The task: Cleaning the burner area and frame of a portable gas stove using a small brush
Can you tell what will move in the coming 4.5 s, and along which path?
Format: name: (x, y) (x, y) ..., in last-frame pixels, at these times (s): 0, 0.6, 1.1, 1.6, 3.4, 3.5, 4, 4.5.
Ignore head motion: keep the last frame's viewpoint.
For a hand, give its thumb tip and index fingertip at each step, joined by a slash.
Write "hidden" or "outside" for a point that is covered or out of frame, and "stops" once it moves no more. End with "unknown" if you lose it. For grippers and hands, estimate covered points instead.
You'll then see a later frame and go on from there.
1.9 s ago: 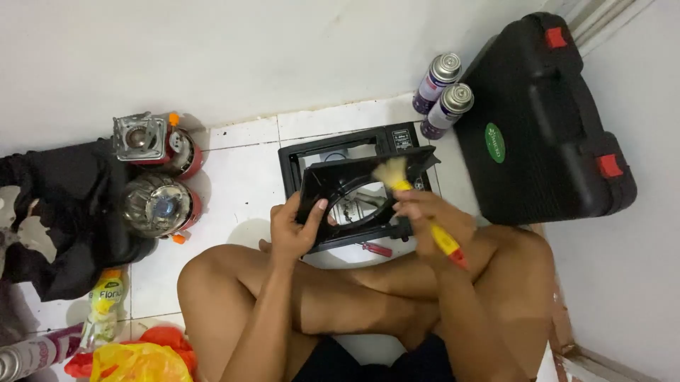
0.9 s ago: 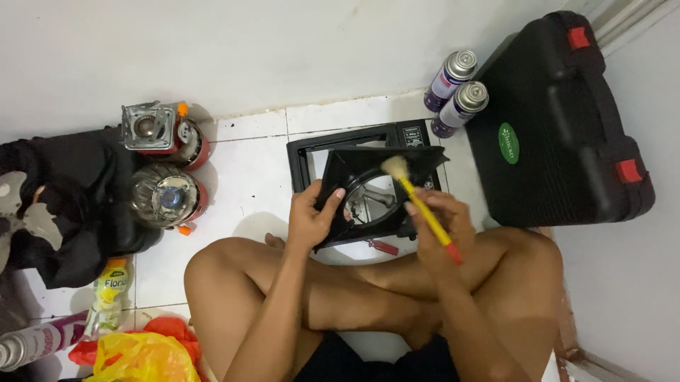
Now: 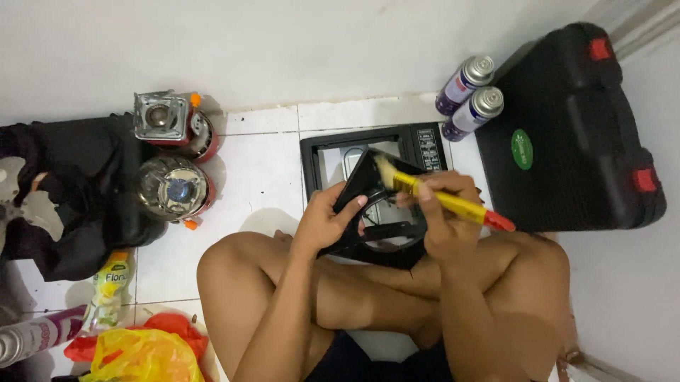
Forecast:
black square stove top plate: (389, 212) (388, 217) (394, 209) (400, 188) (378, 179) (379, 181) (387, 179) (385, 180)
yellow brush with red tip: (442, 196) (453, 197) (446, 211) (398, 213) hidden (265, 349) (368, 186) (365, 222)
left hand: (368, 200)/(362, 217) (367, 203)/(363, 219) (367, 197)/(362, 215) (337, 175)/(363, 197) (314, 176)/(341, 166) (311, 181)/(332, 173) (320, 169)/(349, 172) (321, 168)/(353, 169)
right hand: (422, 186)/(428, 188) (435, 185)/(436, 191) (424, 200)/(432, 202) (384, 199)/(383, 203) (325, 376)/(322, 362) (337, 319)/(332, 307) (357, 185)/(351, 176) (353, 221)/(349, 216)

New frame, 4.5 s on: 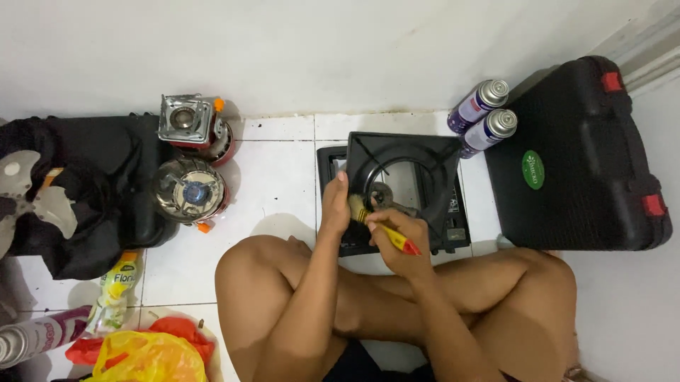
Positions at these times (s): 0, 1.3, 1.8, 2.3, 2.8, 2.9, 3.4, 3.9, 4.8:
yellow brush with red tip: (384, 227) (397, 213) (395, 202) (389, 202) (393, 203) (389, 203) (377, 229) (389, 208) (384, 204)
left hand: (339, 172)/(367, 175) (348, 176)/(370, 188) (347, 178)/(367, 178) (346, 177)/(362, 176) (342, 174)/(362, 177) (345, 175)/(368, 186) (335, 176)/(353, 174) (345, 178)/(361, 174) (340, 175)/(360, 173)
right hand: (372, 226)/(368, 221) (387, 206)/(389, 201) (382, 195)/(383, 197) (375, 199)/(379, 200) (380, 196)/(377, 188) (377, 198)/(372, 187) (359, 226)/(352, 213) (375, 205)/(373, 187) (373, 199)/(381, 193)

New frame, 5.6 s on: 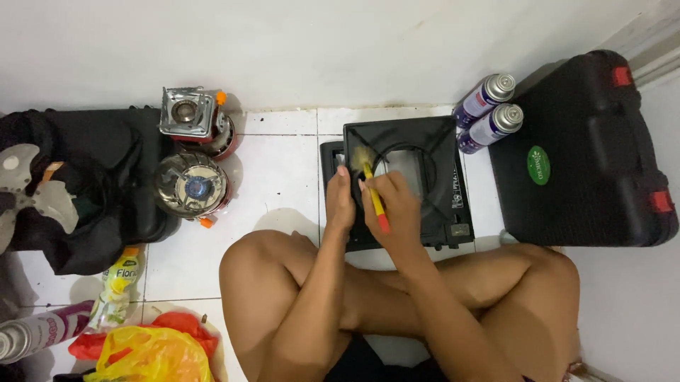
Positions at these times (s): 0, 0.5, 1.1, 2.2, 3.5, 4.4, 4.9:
black square stove top plate: (401, 176) (405, 183) (396, 178) (361, 145) (363, 143) (391, 169) (405, 181)
yellow brush with red tip: (373, 191) (374, 177) (380, 199) (397, 231) (397, 231) (452, 198) (469, 208)
left hand: (334, 166)/(361, 188) (346, 171)/(368, 185) (334, 172)/(359, 170) (322, 160)/(331, 167) (320, 155)/(333, 169) (358, 164)/(359, 184) (373, 170)/(363, 196)
right hand: (365, 185)/(365, 187) (367, 170)/(365, 168) (369, 189)/(372, 192) (387, 231)/(392, 230) (380, 224)/(387, 218) (433, 184)/(436, 179) (460, 190)/(464, 184)

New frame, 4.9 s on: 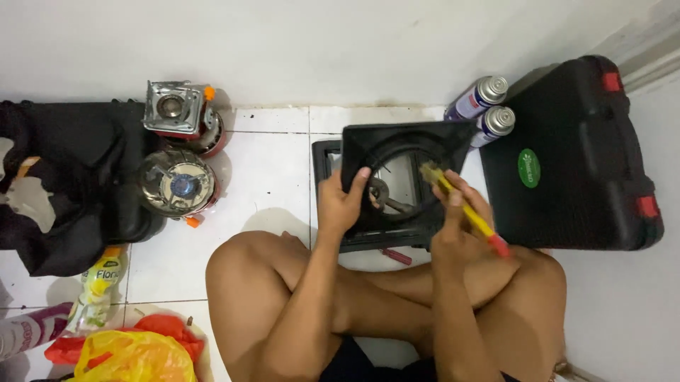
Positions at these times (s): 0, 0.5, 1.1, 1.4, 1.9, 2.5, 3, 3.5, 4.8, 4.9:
black square stove top plate: (401, 180) (384, 164) (388, 170) (382, 175) (375, 198) (360, 212) (374, 218) stops
yellow brush with red tip: (464, 208) (479, 192) (463, 203) (456, 201) (456, 206) (444, 208) (410, 210) (413, 207) (385, 223) (384, 220)
left hand: (369, 169)/(358, 195) (347, 160)/(350, 184) (355, 159)/(356, 185) (352, 164)/(351, 190) (344, 187)/(344, 214) (329, 199)/(329, 222) (344, 208)/(346, 231) (339, 209)/(344, 234) (341, 204)/(340, 232) (345, 204)/(343, 235)
right hand: (456, 190)/(459, 184) (461, 179)/(451, 187) (458, 191)/(455, 180) (449, 197)/(448, 186) (449, 203)/(450, 190) (435, 207)/(442, 199) (401, 211)/(404, 207) (406, 208)/(408, 207) (376, 224)/(383, 216) (378, 222)/(382, 217)

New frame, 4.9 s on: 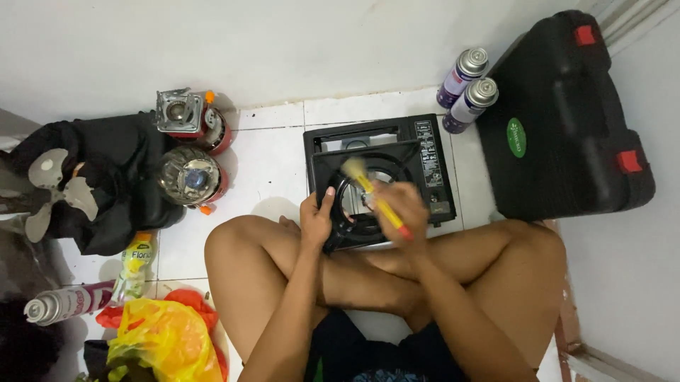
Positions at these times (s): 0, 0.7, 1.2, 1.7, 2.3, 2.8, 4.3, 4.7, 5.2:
yellow brush with red tip: (377, 199) (399, 190) (372, 203) (401, 190) (400, 192) (396, 188) (409, 188) (396, 185) (426, 172)
right hand: (373, 202)/(373, 196) (393, 191)/(396, 183) (366, 209)/(367, 200) (396, 191)/(401, 183) (396, 192)/(400, 188) (395, 194)/(398, 188) (405, 186)/(410, 182) (392, 190)/(396, 189) (422, 156)/(419, 172)

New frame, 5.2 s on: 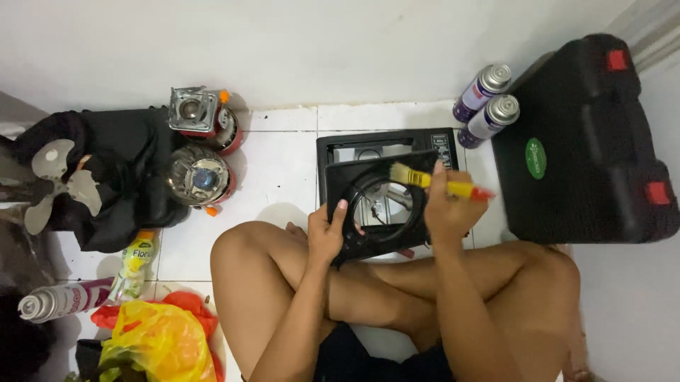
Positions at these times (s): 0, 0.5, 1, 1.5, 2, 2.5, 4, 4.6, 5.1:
black square stove top plate: (381, 205) (379, 202) (377, 198) (376, 197) (377, 198) (378, 201) (370, 195) (366, 189) (369, 188)
yellow brush with red tip: (441, 184) (418, 194) (425, 193) (399, 202) (402, 196) (417, 193) (378, 188) (427, 211) (451, 203)
left hand: (347, 199)/(355, 224) (347, 193)/(351, 225) (344, 194)/(350, 221) (344, 191)/(351, 220) (346, 192)/(349, 220) (346, 193)/(351, 221) (342, 193)/(348, 212) (332, 189)/(343, 209) (335, 189)/(344, 209)
right hand: (438, 167)/(433, 182) (414, 188)/(416, 190) (417, 189)/(420, 186) (387, 203)/(392, 199) (395, 198)/(396, 198) (410, 189)/(413, 186) (369, 188)/(373, 190) (418, 203)/(423, 208) (440, 198)/(442, 201)

